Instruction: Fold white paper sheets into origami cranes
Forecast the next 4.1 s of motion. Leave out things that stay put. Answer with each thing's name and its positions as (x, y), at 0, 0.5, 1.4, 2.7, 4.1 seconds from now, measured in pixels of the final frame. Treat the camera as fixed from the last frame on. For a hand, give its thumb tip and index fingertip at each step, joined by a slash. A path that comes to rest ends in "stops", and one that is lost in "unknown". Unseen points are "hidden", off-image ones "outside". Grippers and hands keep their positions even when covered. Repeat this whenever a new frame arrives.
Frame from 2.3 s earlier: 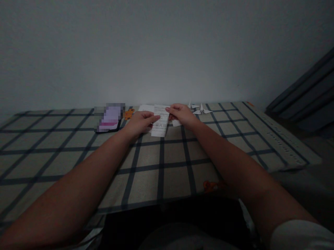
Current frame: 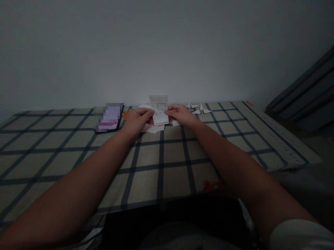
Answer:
white printed paper sheet: (160, 110) (156, 108) (153, 110) (157, 112) (160, 121)
right hand: (164, 113)/(166, 113) (163, 116)/(163, 115) (164, 119)/(165, 117) (164, 111)/(163, 108) (162, 115)/(163, 117)

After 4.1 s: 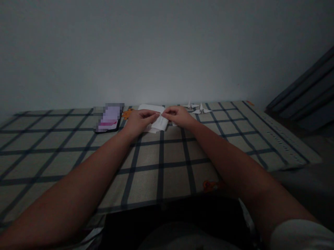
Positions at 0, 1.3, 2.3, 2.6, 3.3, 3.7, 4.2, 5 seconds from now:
white printed paper sheet: (160, 121) (159, 118) (160, 123) (159, 123) (160, 125) (159, 123) (155, 116) (163, 116)
left hand: (160, 115)/(159, 115) (156, 112)/(155, 113) (160, 116)/(158, 117) (159, 116)/(157, 118) (160, 117)/(157, 120) (158, 115)/(155, 116) (151, 108)/(146, 111) (156, 113)/(158, 113)

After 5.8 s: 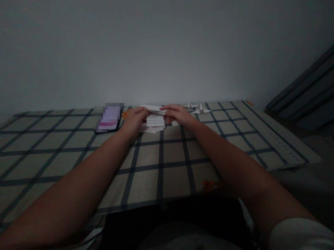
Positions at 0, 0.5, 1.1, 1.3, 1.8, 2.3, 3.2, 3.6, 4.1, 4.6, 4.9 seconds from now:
white printed paper sheet: (156, 116) (158, 113) (163, 116) (162, 116) (157, 108) stops
left hand: (153, 113)/(154, 113) (156, 110)/(154, 116) (160, 112)/(161, 113) (161, 115)/(164, 114) (148, 105)/(148, 109) (146, 108)/(144, 98) (152, 108)/(152, 111) (151, 107)/(150, 109) (153, 110)/(151, 110) (151, 109)/(143, 98) (157, 114)/(155, 110)
right hand: (165, 113)/(160, 112) (163, 112)/(165, 116) (160, 110)/(167, 115) (159, 112)/(167, 116) (167, 104)/(173, 106) (169, 110)/(164, 106) (168, 103)/(169, 108) (167, 106)/(170, 107) (168, 105)/(171, 108) (167, 107)/(173, 100) (166, 108)/(169, 96)

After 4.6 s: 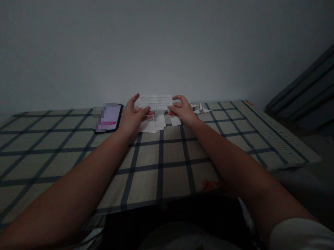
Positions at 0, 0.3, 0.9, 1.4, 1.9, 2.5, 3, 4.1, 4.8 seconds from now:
left hand: (151, 109)/(143, 97) (157, 114)/(154, 110) (160, 117)/(157, 119) (156, 111)/(153, 110) (159, 113)/(157, 113) (155, 110)/(153, 109) (156, 111)/(154, 110) (154, 110)/(153, 112) (156, 116)/(155, 114)
right hand: (167, 107)/(173, 100) (166, 108)/(169, 95) (161, 116)/(162, 115) (163, 109)/(166, 112) (161, 114)/(163, 114) (160, 118)/(162, 117) (163, 111)/(166, 114) (166, 106)/(170, 111) (162, 112)/(166, 113)

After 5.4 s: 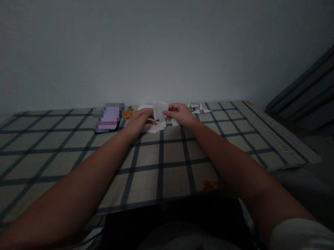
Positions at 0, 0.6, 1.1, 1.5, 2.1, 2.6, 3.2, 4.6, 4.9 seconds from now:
white printed paper sheet: (160, 111) (158, 113) (159, 116) (160, 118) (159, 119) (158, 117) (157, 115) (163, 107) (159, 113)
left hand: (156, 110)/(160, 113) (159, 115)/(158, 112) (158, 114)/(158, 113) (158, 113)/(158, 112) (162, 118)/(160, 119) unknown
right hand: (162, 113)/(167, 114) (162, 112)/(163, 106) (162, 113)/(163, 113) (161, 112)/(162, 112) (161, 112)/(161, 113) (160, 112)/(165, 115) (162, 113)/(167, 118) (168, 110)/(172, 112) (163, 113)/(168, 116)

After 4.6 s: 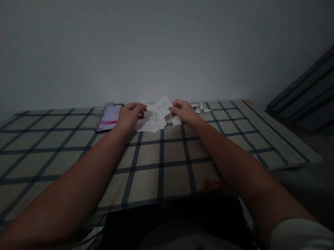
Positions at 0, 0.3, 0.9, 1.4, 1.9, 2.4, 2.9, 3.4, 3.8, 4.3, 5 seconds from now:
white printed paper sheet: (163, 106) (160, 112) (161, 112) (159, 115) (158, 115) (158, 116) (157, 111) stops
left hand: (146, 106)/(147, 109) (160, 114)/(156, 118) (160, 116)/(156, 122) (159, 114)/(156, 119) (154, 109)/(154, 109) (155, 112)/(153, 112) (154, 109)/(157, 109) (153, 109)/(157, 106) (156, 108)/(158, 106) (160, 111)/(159, 108) (159, 116)/(157, 107)
right hand: (168, 109)/(173, 111) (164, 113)/(168, 115) (165, 105)/(168, 108) (162, 116)/(166, 118) (163, 117)/(164, 119) (163, 117)/(163, 119) (163, 117)/(159, 102) (163, 117)/(159, 109) (161, 113)/(159, 111) (160, 114)/(162, 116) (163, 118)/(156, 114)

